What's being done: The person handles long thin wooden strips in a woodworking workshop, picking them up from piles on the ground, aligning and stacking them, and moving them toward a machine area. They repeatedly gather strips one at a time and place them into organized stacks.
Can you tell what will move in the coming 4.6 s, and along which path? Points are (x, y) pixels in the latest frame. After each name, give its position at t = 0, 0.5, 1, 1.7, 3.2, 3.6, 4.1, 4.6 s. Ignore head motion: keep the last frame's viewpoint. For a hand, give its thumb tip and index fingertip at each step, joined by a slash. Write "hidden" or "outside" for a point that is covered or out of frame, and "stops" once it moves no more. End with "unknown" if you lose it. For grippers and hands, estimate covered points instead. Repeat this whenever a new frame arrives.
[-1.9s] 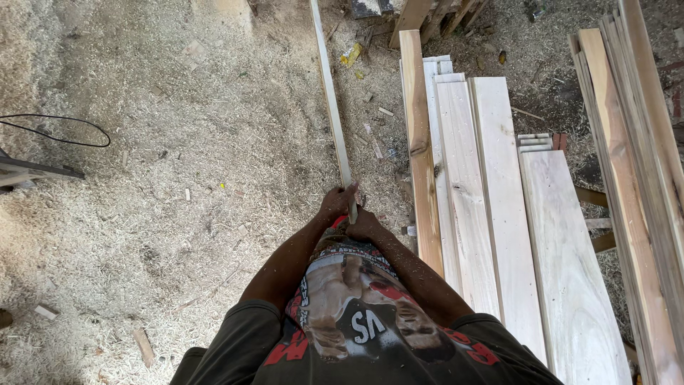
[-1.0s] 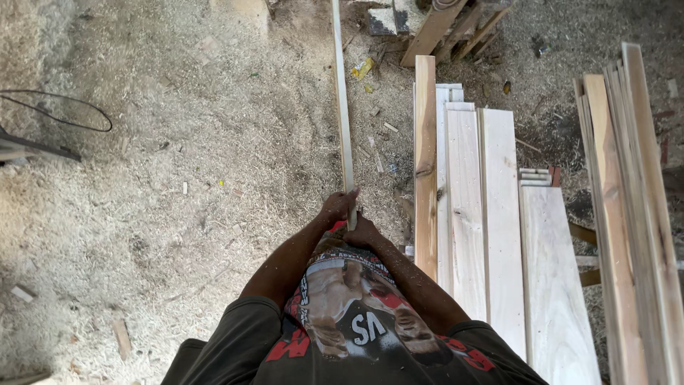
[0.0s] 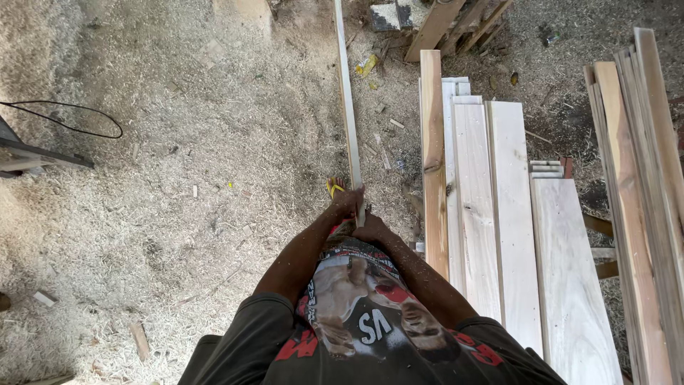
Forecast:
long thin pale wooden strip: (348, 107) (348, 104) (347, 96) (345, 89) (340, 61) (339, 55) (338, 47) (337, 43)
left hand: (374, 182)/(373, 193) (359, 205)/(365, 191) (363, 167)/(363, 190) (361, 154)/(359, 177) (355, 132)/(354, 158) (356, 128)/(353, 151) (355, 119)/(352, 148) (353, 112)/(354, 140)
right hand: (342, 236)/(346, 210) (340, 229)/(342, 205) (340, 223)/(335, 197) (340, 212)/(340, 184) (335, 189)/(342, 165) (332, 182)/(335, 157) (330, 176)/(336, 152) (327, 170)/(331, 146)

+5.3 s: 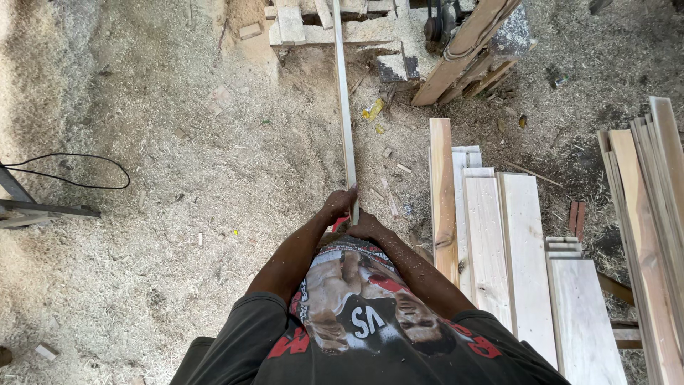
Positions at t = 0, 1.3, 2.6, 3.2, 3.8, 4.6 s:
long thin pale wooden strip: (345, 107) (343, 96) (347, 91) (346, 76) (346, 73) (343, 57)
left hand: (361, 177)/(360, 201) (358, 160)/(356, 183) (360, 151)/(359, 176) (361, 142)/(361, 163) (358, 138)/(362, 158) (354, 121)/(357, 150)
right hand: (334, 237)/(335, 208) (331, 217)/(336, 195) (337, 204)/(340, 181) (339, 199)/(338, 175) (342, 191)/(344, 173) (340, 179)/(342, 158)

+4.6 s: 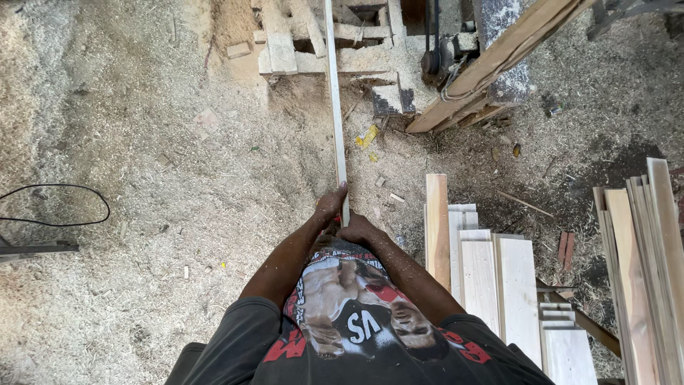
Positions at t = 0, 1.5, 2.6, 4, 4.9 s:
long thin pale wooden strip: (337, 109) (333, 82) (333, 68) (330, 49) (332, 41)
left hand: (347, 177)/(350, 204) (344, 154)/(348, 178) (345, 138)/(346, 166) (341, 116)/(343, 145) (343, 105)/(344, 133)
right hand: (332, 238)/(334, 212) (329, 214)/(330, 188) (325, 196)/(327, 167) (324, 173)/(325, 147) (325, 162)/(322, 147)

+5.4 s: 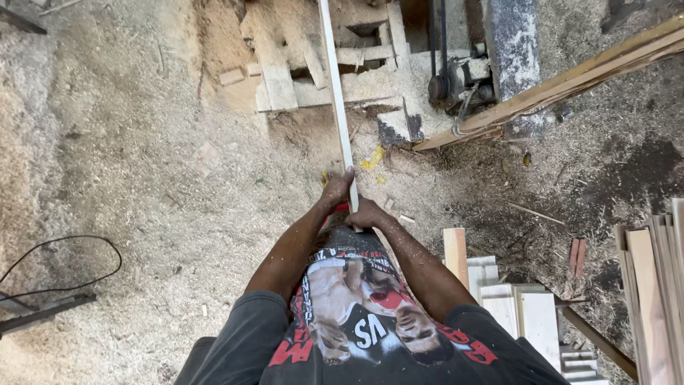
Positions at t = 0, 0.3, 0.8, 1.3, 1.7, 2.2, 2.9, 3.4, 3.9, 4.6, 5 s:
long thin pale wooden strip: (339, 107) (336, 95) (335, 92) (333, 80) (331, 72) (331, 61) (327, 38) (326, 35) (326, 29) (324, 21) (324, 15)
left hand: (355, 162)/(351, 184) (352, 163)/(357, 185) (349, 155)/(355, 176) (347, 145)/(353, 166) (344, 135)/(350, 160) (343, 125)/(345, 151) (342, 108)/(343, 139) (340, 100)/(342, 131) (341, 93)/(341, 125) (337, 81)/(339, 115) (337, 74)/(339, 108)
right hand: (347, 223)/(346, 207) (341, 220)/(341, 193) (341, 214)/(340, 188) (338, 201)/(339, 179) (338, 193)/(340, 175) (336, 182)/(338, 164) (330, 167)/(330, 145) (331, 160)/(333, 141) (331, 152)/(330, 131) (329, 142)/(331, 127) (328, 135)/(331, 119)

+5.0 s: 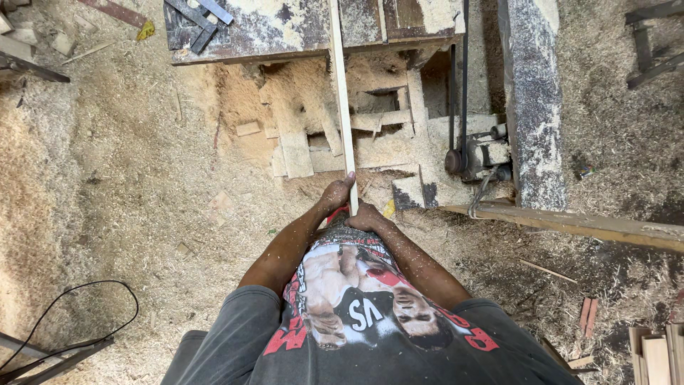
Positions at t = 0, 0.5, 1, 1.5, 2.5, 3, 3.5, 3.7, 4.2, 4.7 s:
long thin pale wooden strip: (344, 107) (343, 99) (348, 99) outside outside outside outside outside outside outside
left hand: (356, 169)/(355, 195) (355, 161)/(354, 186) (354, 160)/(351, 179) (279, 123)/(286, 143) outside outside outside outside outside outside
right hand: (343, 225)/(347, 202) (343, 217)/(347, 197) (346, 203)/(358, 184) (314, 139)/(338, 118) outside outside outside outside outside outside

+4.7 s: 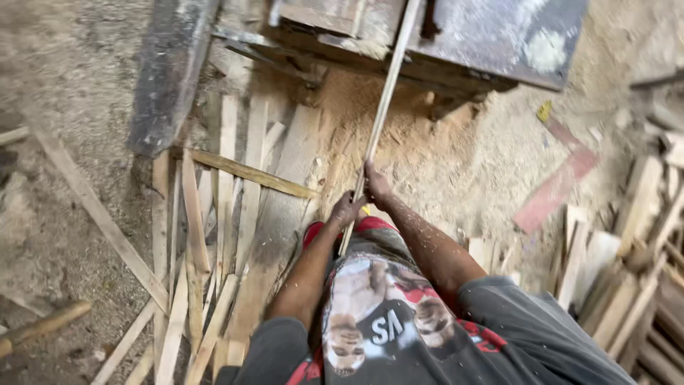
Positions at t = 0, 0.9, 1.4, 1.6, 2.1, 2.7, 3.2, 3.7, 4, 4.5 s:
long thin pale wooden strip: (385, 102) (373, 146) (376, 145) (375, 148) (375, 148) (375, 159) (373, 165) (369, 174) (367, 180) (364, 190)
thin pale wooden slat: hidden (343, 154) (338, 165) (335, 168) (335, 174) (327, 188) (321, 201) (317, 213) (313, 221) (305, 234)
left hand: (377, 190)/(366, 189) (336, 208)/(332, 219) (332, 217)/(327, 225) (328, 220)/(322, 232) (328, 228)/(322, 236) (320, 240)/(315, 249) (315, 249)/(310, 257) (313, 259)/(306, 266) (309, 265)/(304, 266) (304, 273)/(296, 282)
right hand: (364, 148)/(354, 174) (344, 189)/(349, 199) (345, 199)/(349, 206) (343, 203)/(348, 211) (340, 212)/(345, 219) (337, 224)/(341, 230) (332, 230)/(341, 238) (331, 243)/(337, 252) (329, 250)/(331, 260) (326, 257)/(332, 265)

